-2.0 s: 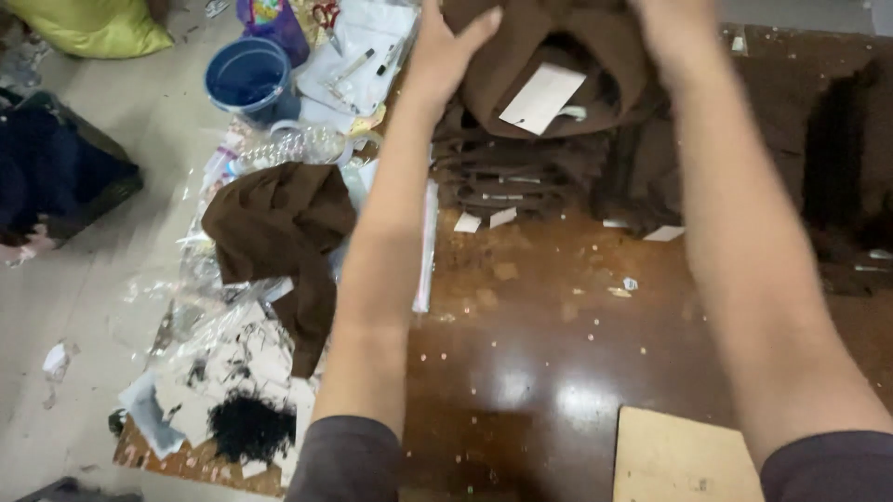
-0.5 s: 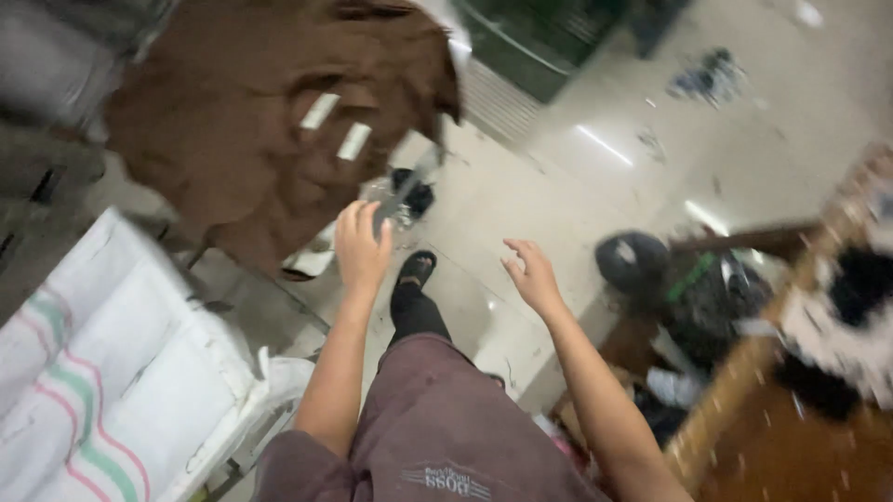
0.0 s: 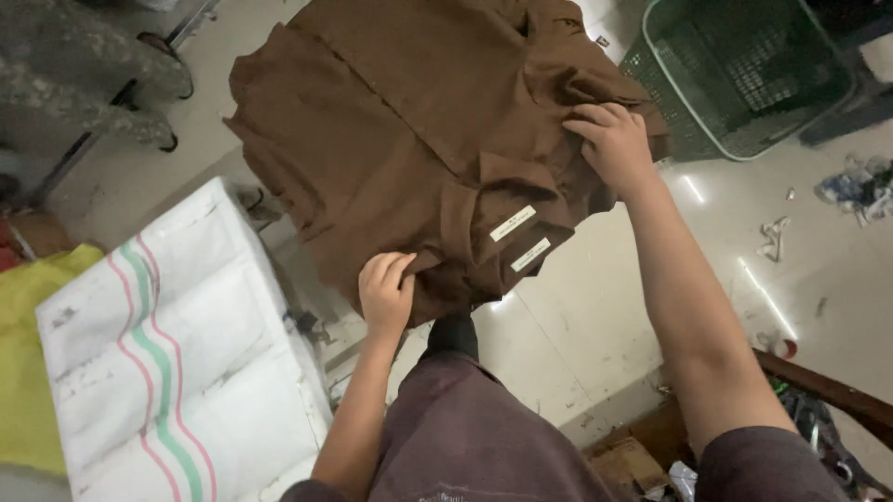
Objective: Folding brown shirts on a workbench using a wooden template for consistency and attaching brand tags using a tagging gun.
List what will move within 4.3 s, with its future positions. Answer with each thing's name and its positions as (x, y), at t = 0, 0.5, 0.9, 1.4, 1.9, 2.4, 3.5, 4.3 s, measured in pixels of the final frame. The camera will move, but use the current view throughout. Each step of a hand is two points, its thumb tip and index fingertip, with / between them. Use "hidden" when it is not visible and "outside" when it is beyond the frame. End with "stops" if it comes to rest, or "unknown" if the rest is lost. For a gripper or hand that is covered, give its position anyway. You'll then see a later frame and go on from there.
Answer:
brown long-sleeved shirt: (440, 146) (685, 199) outside outside outside outside outside outside
left hand: (409, 275)/(411, 257) (629, 265)/(653, 254) outside outside outside outside outside outside
right hand: (592, 146)/(572, 132) (855, 389)/(856, 385) outside outside outside outside unknown

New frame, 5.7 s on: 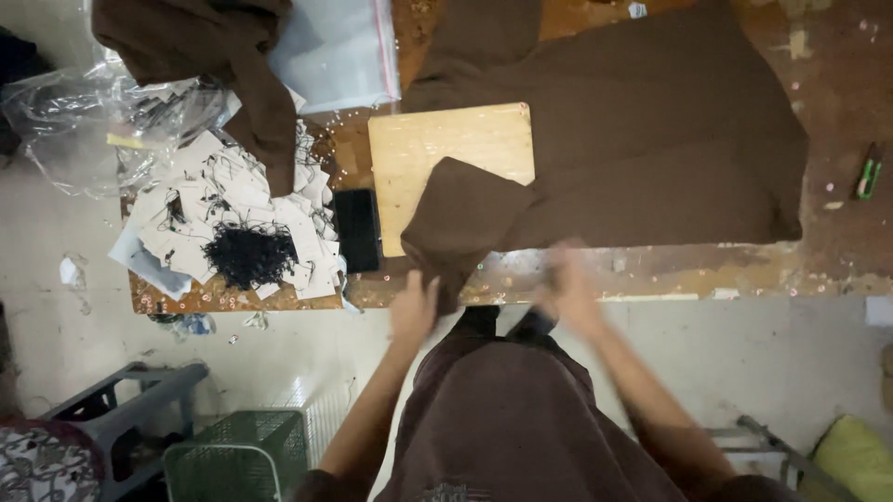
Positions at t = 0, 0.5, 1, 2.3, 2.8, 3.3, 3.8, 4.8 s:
brown long-sleeved shirt: (614, 146) (630, 153) (612, 146) (572, 184) (611, 189) (598, 197) (592, 200) (536, 193)
left hand: (436, 283)/(423, 283) (502, 205)/(503, 198) (503, 106)/(495, 98) (458, 197)/(449, 197) (466, 210)/(481, 208) (460, 218)/(446, 200) (566, 209)/(544, 190) (667, 255)/(619, 257)
right hand: (547, 289)/(557, 254) (692, 67)/(696, 52) (718, 26)/(717, 11) outside (546, 183)/(554, 177) (511, 163)/(512, 142) (728, 139)/(740, 109) (697, 193)/(668, 190)

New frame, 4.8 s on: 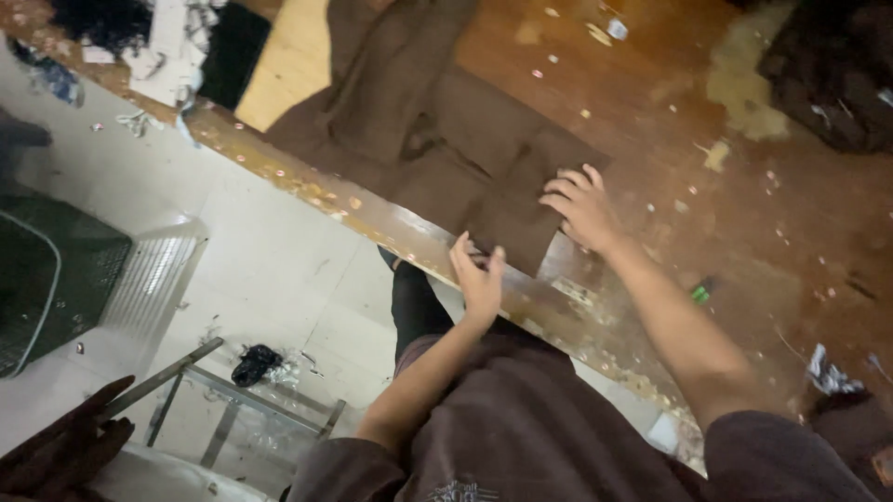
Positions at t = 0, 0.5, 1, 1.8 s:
brown long-sleeved shirt: (446, 139) (348, 101) (339, 81) (367, 119)
wooden folding template board: (290, 63) (290, 63) (316, 34) (449, 194)
left hand: (503, 253)/(468, 234) (300, 133)/(312, 139) (261, 106)/(256, 125) (347, 204)/(338, 193)
right hand: (565, 217)/(542, 198) (296, 42)/(289, 34) (378, 32)/(399, 12) (438, 196)/(440, 204)

